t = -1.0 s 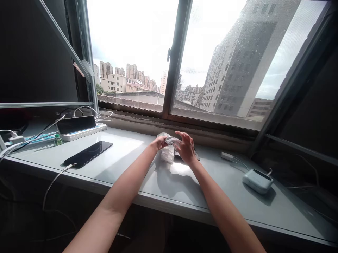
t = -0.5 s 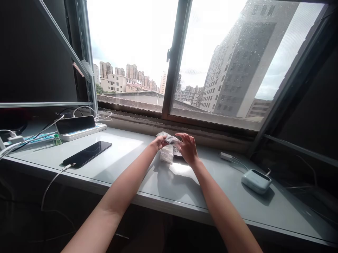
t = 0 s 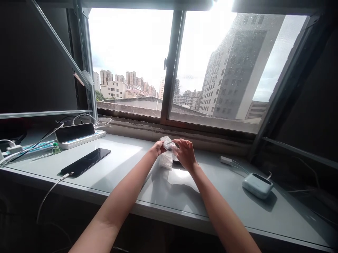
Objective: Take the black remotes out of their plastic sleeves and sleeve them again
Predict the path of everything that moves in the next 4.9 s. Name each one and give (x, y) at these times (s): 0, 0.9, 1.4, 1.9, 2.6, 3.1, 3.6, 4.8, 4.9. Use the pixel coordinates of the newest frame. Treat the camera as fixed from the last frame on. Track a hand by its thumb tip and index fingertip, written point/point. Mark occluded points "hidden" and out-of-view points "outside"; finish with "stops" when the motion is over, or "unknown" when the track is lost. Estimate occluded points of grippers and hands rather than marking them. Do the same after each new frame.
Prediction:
black remote control: (169, 145) (190, 131) (208, 142) (206, 145) (205, 151) (204, 156) (204, 154) (199, 156) (198, 156)
clear plastic sleeve: (167, 143) hidden hidden (163, 151) (163, 150) (163, 151) hidden (166, 154) (165, 153)
right hand: (176, 148)/(171, 148) (199, 137)/(199, 136) (222, 151)/(219, 148) (222, 149)/(218, 147) (216, 150)/(212, 148) (206, 152)/(214, 148) (204, 154)/(207, 153) (201, 155)/(202, 155) (202, 155)/(202, 156)

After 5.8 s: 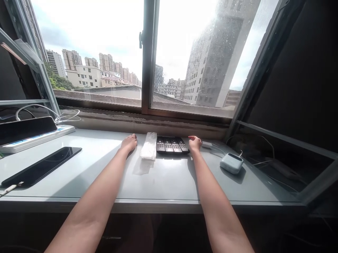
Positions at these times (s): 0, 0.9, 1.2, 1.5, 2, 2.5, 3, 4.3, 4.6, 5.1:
clear plastic sleeve: (149, 145) (149, 145) (149, 145) (149, 145) (149, 145) (148, 144) (149, 142) (165, 135) (168, 129) (165, 122)
left hand: (135, 141)/(137, 140) (137, 141)/(137, 139) (134, 129)/(132, 128) (140, 129)/(137, 139) (138, 128)/(137, 138) (143, 129)/(141, 139) (141, 126)/(141, 133) (165, 139)/(164, 142) (167, 137)/(167, 139) (173, 139)/(168, 146)
right hand: (192, 142)/(189, 138) (190, 143)/(186, 138) (191, 143)/(187, 139) (190, 143)/(185, 140) (149, 149)/(150, 142) (152, 147)/(151, 147) (155, 140)/(155, 140) (169, 138)/(168, 133) (173, 135)/(170, 129) (178, 130)/(176, 128)

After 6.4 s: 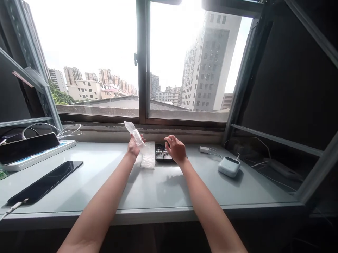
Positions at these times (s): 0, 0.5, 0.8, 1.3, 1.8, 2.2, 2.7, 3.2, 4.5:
black remote control: (182, 150) (181, 148) (177, 140) (146, 150) (144, 150) (144, 149) (148, 146) (148, 146) (152, 142)
clear plastic sleeve: (135, 136) (122, 138) (120, 141) (117, 141) (117, 139) (122, 138) (120, 136) (121, 140) (131, 133)
left hand: (131, 134)/(138, 132) (118, 135)/(126, 134) (107, 141)/(123, 136) (106, 142)/(120, 135) (109, 137)/(122, 132) (112, 135)/(125, 132) (118, 132)/(132, 130) (120, 131)/(129, 130) (145, 132)/(145, 132)
right hand: (167, 143)/(165, 140) (184, 152)/(184, 148) (178, 145)/(178, 140) (154, 157)/(150, 150) (152, 157)/(147, 150) (153, 156)/(149, 149) (153, 154)/(150, 146) (152, 154)/(149, 146) (156, 149)/(152, 142)

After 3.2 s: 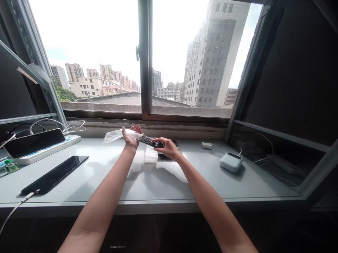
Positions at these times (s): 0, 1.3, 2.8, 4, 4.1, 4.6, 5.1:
black remote control: (151, 142) (155, 138) (150, 138) (149, 136) (147, 133) stops
clear plastic sleeve: (124, 136) (134, 129) (135, 128) (133, 121) (132, 121) (128, 117) (127, 117)
left hand: (123, 127)/(132, 127) (147, 128)/(147, 128) (134, 122)/(142, 120) (137, 122)/(143, 120) (129, 122)/(143, 118) (131, 121)/(137, 115) (126, 121)/(126, 118)
right hand: (155, 150)/(151, 142) (158, 145)/(154, 138) (152, 149)/(155, 139) (152, 146)/(149, 134) stops

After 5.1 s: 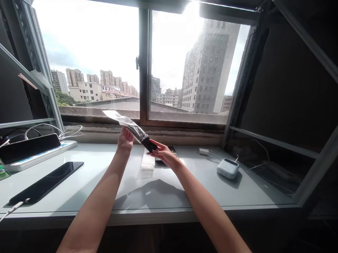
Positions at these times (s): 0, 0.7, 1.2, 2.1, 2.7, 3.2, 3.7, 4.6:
black remote control: (144, 139) (142, 139) (141, 136) (146, 130) (138, 146) (140, 145) (143, 143) (148, 131)
clear plastic sleeve: (126, 123) (125, 127) (128, 125) (139, 122) (132, 139) (129, 136) (135, 135) (147, 130)
left hand: (125, 127)/(124, 124) (125, 125)/(125, 124) (124, 123)/(130, 121) (145, 127)/(152, 124) (134, 131)/(134, 122) (126, 132)/(134, 126) (134, 129)/(138, 127) (143, 128)/(152, 127)
right hand: (152, 153)/(149, 140) (150, 153)/(148, 141) (148, 150)/(147, 138) (152, 143)/(159, 128) (148, 149)/(146, 142) (145, 159)/(145, 151) (144, 156)/(145, 142) (151, 148)/(147, 136)

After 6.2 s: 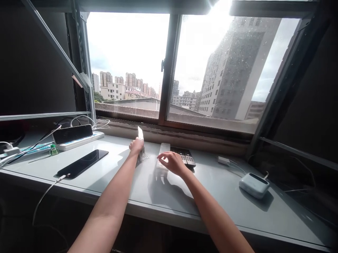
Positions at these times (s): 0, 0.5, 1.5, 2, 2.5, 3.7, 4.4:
black remote control: (141, 148) (130, 150) (132, 152) stops
clear plastic sleeve: (141, 143) (130, 150) (132, 152) stops
clear plastic sleeve: (164, 152) (164, 152) (174, 144) (175, 142) (182, 141) hidden (152, 141)
left hand: (143, 136)/(144, 134) (140, 146)/(136, 142) (185, 148)/(177, 154) (181, 153)/(178, 157) (177, 138)/(178, 148) unknown
right hand: (162, 159)/(158, 159) (158, 163)/(158, 159) (182, 145)/(183, 148) (185, 149)/(184, 142) (188, 147)/(185, 139) (175, 151)/(172, 142) (192, 159)/(191, 154)

